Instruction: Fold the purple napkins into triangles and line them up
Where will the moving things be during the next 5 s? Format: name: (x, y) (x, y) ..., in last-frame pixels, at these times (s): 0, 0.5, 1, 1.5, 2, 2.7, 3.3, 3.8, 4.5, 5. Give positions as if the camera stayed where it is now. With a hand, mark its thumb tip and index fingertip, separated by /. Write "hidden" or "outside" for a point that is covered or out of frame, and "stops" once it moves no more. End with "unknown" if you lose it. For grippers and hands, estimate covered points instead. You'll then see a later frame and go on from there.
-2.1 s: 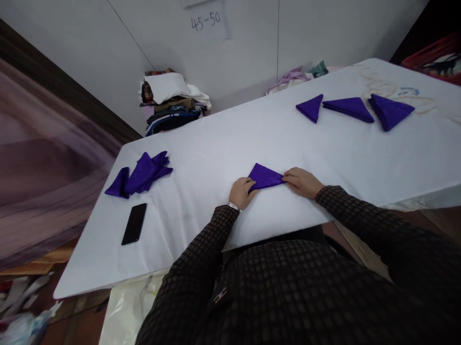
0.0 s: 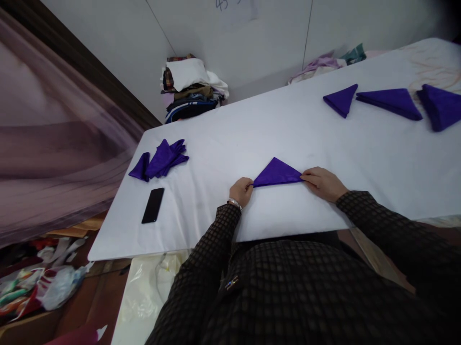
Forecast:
left hand: (250, 186)/(253, 184) (250, 186)/(255, 186) (254, 188)/(255, 186) (250, 186)/(250, 189) (256, 187)/(254, 190) (290, 193)/(285, 173) (283, 189)/(287, 172) (288, 192)/(286, 173) (263, 192)/(256, 177) (274, 183)/(274, 176)
right hand: (305, 181)/(297, 180) (305, 181)/(298, 181) (304, 181)/(298, 181) (305, 180)/(297, 181) (308, 180)/(299, 180) (304, 181)/(296, 178) (264, 180)/(269, 165) (282, 186)/(288, 170) stops

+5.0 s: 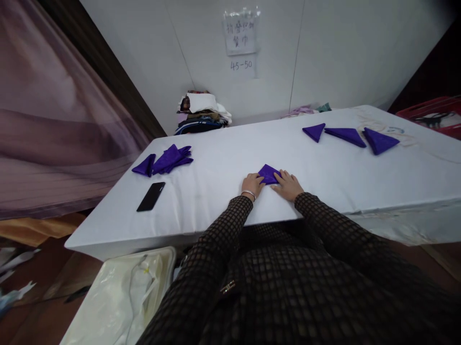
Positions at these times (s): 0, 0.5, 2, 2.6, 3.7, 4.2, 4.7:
left hand: (264, 183)/(264, 179) (247, 185)/(248, 186) (246, 188)/(250, 188) (245, 188)/(250, 188) (256, 181)/(246, 185) (286, 183)/(281, 171) (265, 187)/(255, 174)

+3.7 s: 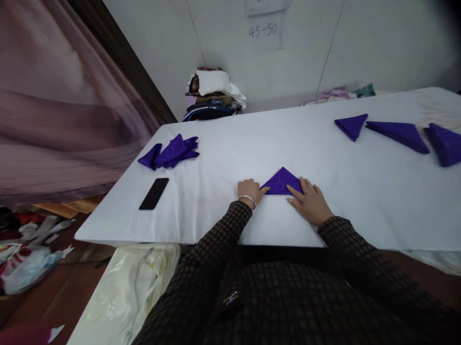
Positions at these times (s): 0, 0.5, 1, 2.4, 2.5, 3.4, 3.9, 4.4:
left hand: (269, 186)/(257, 190) (308, 194)/(302, 177) (280, 196)/(269, 177) (298, 186)/(290, 172) (297, 186)/(290, 172) unknown
right hand: (290, 198)/(287, 186) (294, 199)/(290, 185) (290, 199)/(289, 186) (287, 198)/(293, 181) (287, 198)/(293, 181) (306, 205)/(313, 189) (270, 189)/(279, 171) (287, 197)/(294, 180)

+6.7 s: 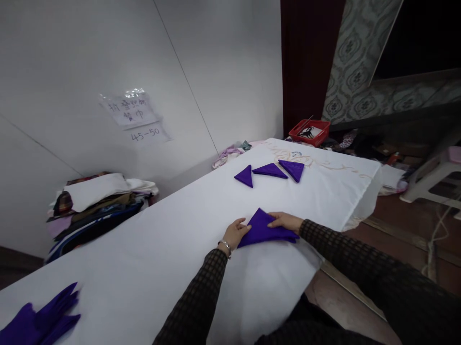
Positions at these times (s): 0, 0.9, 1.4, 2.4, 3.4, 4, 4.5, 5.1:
purple triangular napkin: (261, 229) (269, 184) (269, 184) (268, 184) (270, 190) stops
left hand: (252, 226)/(247, 220) (245, 231)/(247, 227) (245, 231)/(247, 227) (246, 228)/(248, 225) (248, 175)/(252, 177) stops
right hand: (268, 228)/(261, 221) (269, 179)/(271, 179) unknown

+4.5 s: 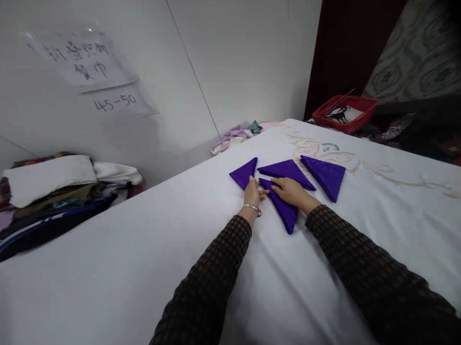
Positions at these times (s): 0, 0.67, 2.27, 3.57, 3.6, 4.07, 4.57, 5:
right hand: (272, 187)/(268, 183) (272, 187)/(269, 185) (271, 191)/(268, 188) (282, 190)/(281, 186) (283, 190)/(282, 186) (282, 187)/(278, 186) (274, 187)/(273, 185) (272, 190)/(272, 189)

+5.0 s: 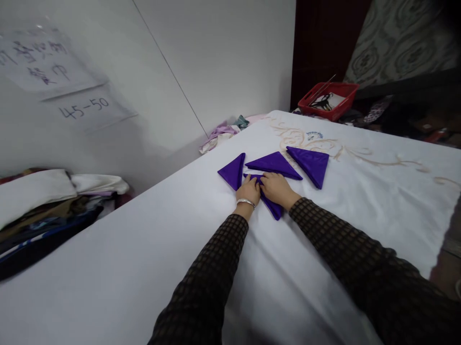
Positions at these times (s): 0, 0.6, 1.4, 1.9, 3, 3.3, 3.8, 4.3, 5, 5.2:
left hand: (257, 184)/(257, 178) (256, 184)/(258, 178) outside/(171, 328) outside outside outside outside outside outside outside
right hand: (261, 185)/(261, 184) (260, 187)/(257, 179) (261, 187)/(258, 179) (266, 199)/(265, 186) (275, 224)/(271, 208) (272, 226)/(269, 210) (269, 227)/(265, 212) (269, 230)/(263, 214) (249, 268)/(241, 248) outside

